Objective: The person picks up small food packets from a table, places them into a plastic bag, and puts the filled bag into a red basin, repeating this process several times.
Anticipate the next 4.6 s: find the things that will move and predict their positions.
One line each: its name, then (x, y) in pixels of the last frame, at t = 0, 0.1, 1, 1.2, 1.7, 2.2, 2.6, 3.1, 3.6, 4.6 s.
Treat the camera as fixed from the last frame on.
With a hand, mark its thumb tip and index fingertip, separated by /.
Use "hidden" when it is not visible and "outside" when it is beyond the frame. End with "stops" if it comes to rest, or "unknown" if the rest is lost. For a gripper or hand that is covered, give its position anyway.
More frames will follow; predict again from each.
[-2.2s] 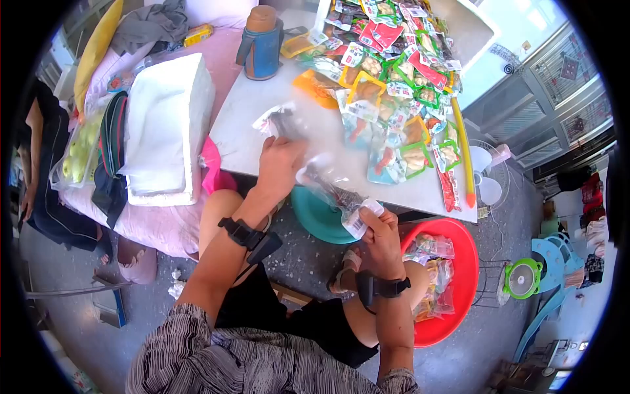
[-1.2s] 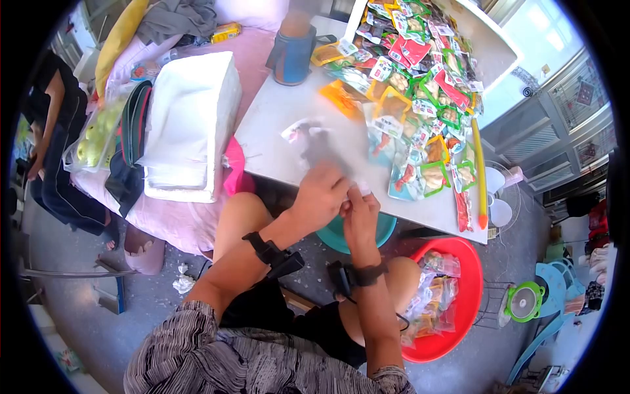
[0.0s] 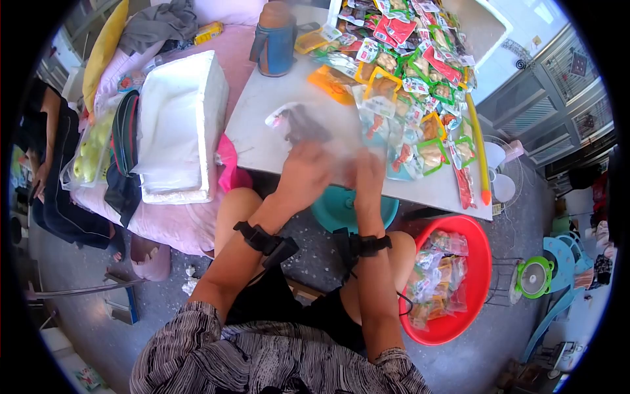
clear plastic bag: (310, 133) (311, 134) (343, 286) (348, 311) (441, 299) (431, 308) (431, 308) hidden hidden hidden
clear packet of dark food: (311, 132) (312, 133) (366, 316) (371, 339) (445, 308) hidden hidden hidden hidden hidden
clear plastic bag: hidden hidden hidden hidden hidden hidden hidden (176, 168) (328, 195) (312, 153)
left hand: (329, 173)/(335, 158) (330, 176)/(339, 157) (364, 275)/(368, 270) (375, 317)/(373, 312) (384, 285)/(404, 261) (301, 241)/(310, 218) (175, 180)/(175, 172) (161, 162)/(160, 160) (294, 210)/(310, 204) (335, 150)/(331, 158)
right hand: (359, 151)/(356, 153) (352, 151)/(350, 154) (387, 293)/(394, 292) (385, 331)/(391, 331) (464, 320)/(456, 321) (445, 323)/(442, 328) (474, 287)/(471, 276) (431, 240)/(420, 223) (402, 160)/(350, 167) (354, 163)/(343, 174)

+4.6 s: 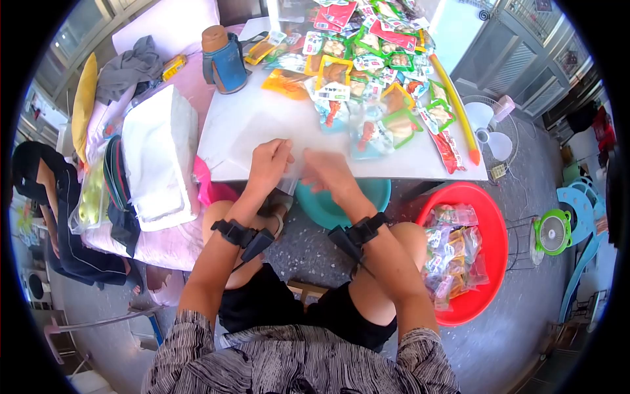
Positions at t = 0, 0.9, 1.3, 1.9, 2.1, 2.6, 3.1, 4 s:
clear plastic bag: (268, 153) (275, 138) (266, 135) (270, 135) (265, 139) (264, 143) (266, 141) (284, 146)
green-edged food packet: (401, 126) (401, 126) (401, 126) (401, 126) (401, 126) (400, 124) (426, 106) (296, 156)
left hand: (290, 145)/(290, 154) (296, 164)/(290, 164) (285, 160)/(285, 151) (278, 159)/(281, 147) (286, 164)/(287, 155) (298, 165)/(296, 153) (300, 165)/(296, 149) (302, 164)/(306, 150)
right hand: (307, 152)/(303, 166) (304, 148)/(312, 160) (306, 148)/(316, 152) (309, 139)/(312, 139) (305, 142)/(308, 138) (389, 136)/(422, 127) (432, 119)/(430, 122) (321, 157)/(322, 158)

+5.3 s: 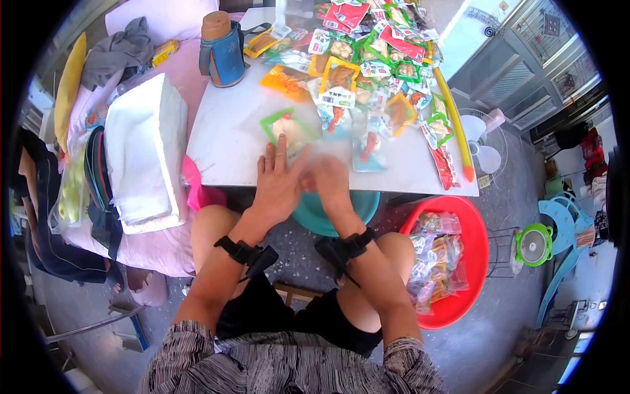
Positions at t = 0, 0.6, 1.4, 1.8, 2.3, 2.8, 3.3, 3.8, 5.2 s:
green-edged food packet: (438, 130) (438, 130) (438, 130) (438, 130) (438, 130) (442, 113) (341, 193) (351, 188) (265, 138)
left hand: (296, 178)/(306, 146) (291, 179)/(290, 145) (285, 179)/(296, 146) (290, 178)/(291, 149) (302, 178)/(305, 152) (303, 177)/(303, 152) (294, 169)/(297, 161) stops
right hand: (315, 161)/(309, 166) (306, 183)/(301, 164) (304, 163)/(296, 150) (326, 161)/(323, 164) (414, 139)/(431, 133) (445, 129)/(446, 128) (371, 186)/(358, 181) (381, 178)/(369, 172) (302, 171)/(291, 168)

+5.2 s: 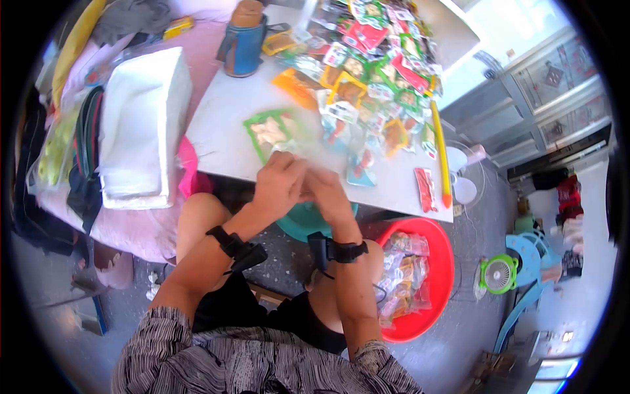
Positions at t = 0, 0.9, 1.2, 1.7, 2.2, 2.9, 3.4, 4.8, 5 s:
clear plastic bag: (281, 138) (278, 134) (278, 134) (273, 133) (274, 135) (274, 138) (276, 137) (296, 144) (302, 154)
green-edged food packet: (429, 141) (428, 134) (438, 126) (318, 226) (320, 202) (289, 158) (279, 135) (298, 140) (307, 152)
left hand: (300, 174)/(305, 166) (296, 181)/(299, 152) (300, 182)/(300, 154) (293, 179)/(297, 162) (288, 168)/(292, 159) (294, 176)/(302, 157) (295, 177)/(306, 158) (294, 183)/(310, 167) (297, 185)/(308, 169)
right hand: (304, 174)/(294, 170) (414, 153)/(413, 151) (438, 150)/(444, 143) (348, 221)/(347, 213) (342, 193)/(338, 190) (311, 179)/(311, 165) (309, 169)/(309, 155) (341, 165)/(333, 170) (335, 174)/(303, 184)

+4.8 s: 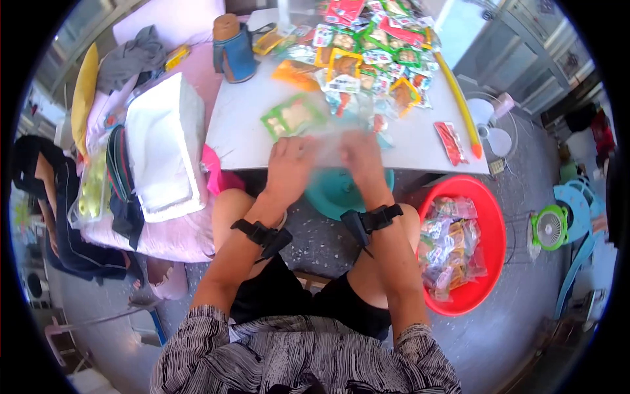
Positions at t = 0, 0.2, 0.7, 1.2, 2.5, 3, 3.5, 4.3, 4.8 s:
clear plastic bag: (298, 123) (301, 129) (429, 250) (472, 264) (432, 274) hidden hidden hidden hidden
green-edged food packet: (295, 118) (301, 124) (422, 246) hidden hidden hidden hidden hidden hidden
clear plastic bag: hidden hidden hidden hidden hidden (171, 177) (232, 139) (313, 143) (304, 125)
left hand: (306, 159)/(316, 140) (307, 159)/(313, 142) (302, 243)/(299, 221) (287, 258)/(294, 238) (231, 242)/(228, 228) (153, 183)/(155, 182) (231, 155)/(233, 157) (327, 172)/(313, 149) (322, 156)/(308, 146)
right hand: (347, 132)/(342, 140) (336, 139)/(314, 158) (441, 240)/(423, 235) (477, 268)/(473, 260) (439, 235)/(432, 226) (406, 227)/(397, 216) (335, 180)/(325, 179) (332, 144)/(331, 154) (321, 134)/(327, 144)

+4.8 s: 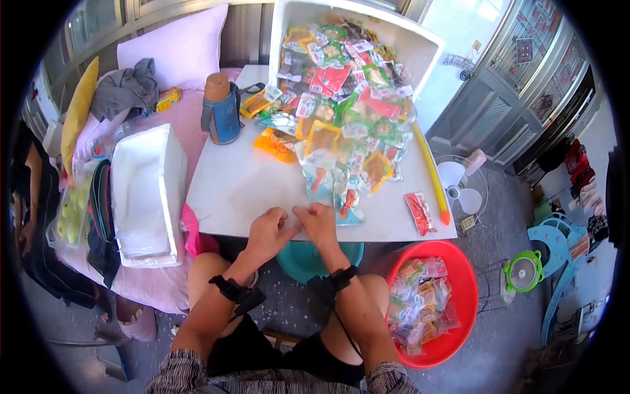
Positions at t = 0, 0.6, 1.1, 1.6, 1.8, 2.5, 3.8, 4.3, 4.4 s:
clear plastic bag: (281, 199) (275, 203) (252, 196) (255, 196) (251, 192) (251, 192) (251, 192) (244, 190) (245, 190)
light blue food packet: (348, 203) (348, 203) (349, 196) (354, 209) (369, 212) (423, 187) hidden (406, 202) (406, 202)
light blue food packet: hidden hidden hidden (396, 156) (396, 156) (396, 156) (409, 162) (300, 242) (298, 240)
left hand: (295, 230)/(283, 220) (287, 228)/(285, 211) (272, 220)/(275, 214) (277, 222)/(279, 214) (277, 222)/(279, 215) (270, 216)/(271, 212) (272, 220)/(269, 212) (267, 219)/(269, 215) (267, 221)/(271, 216)
right hand: (295, 209)/(301, 218) (305, 209)/(304, 219) (335, 210)/(348, 190) (360, 219)/(367, 204) (387, 211)/(376, 211) (411, 207)/(425, 193) (407, 177)/(411, 176) (332, 239)/(327, 233) (329, 237)/(324, 232)

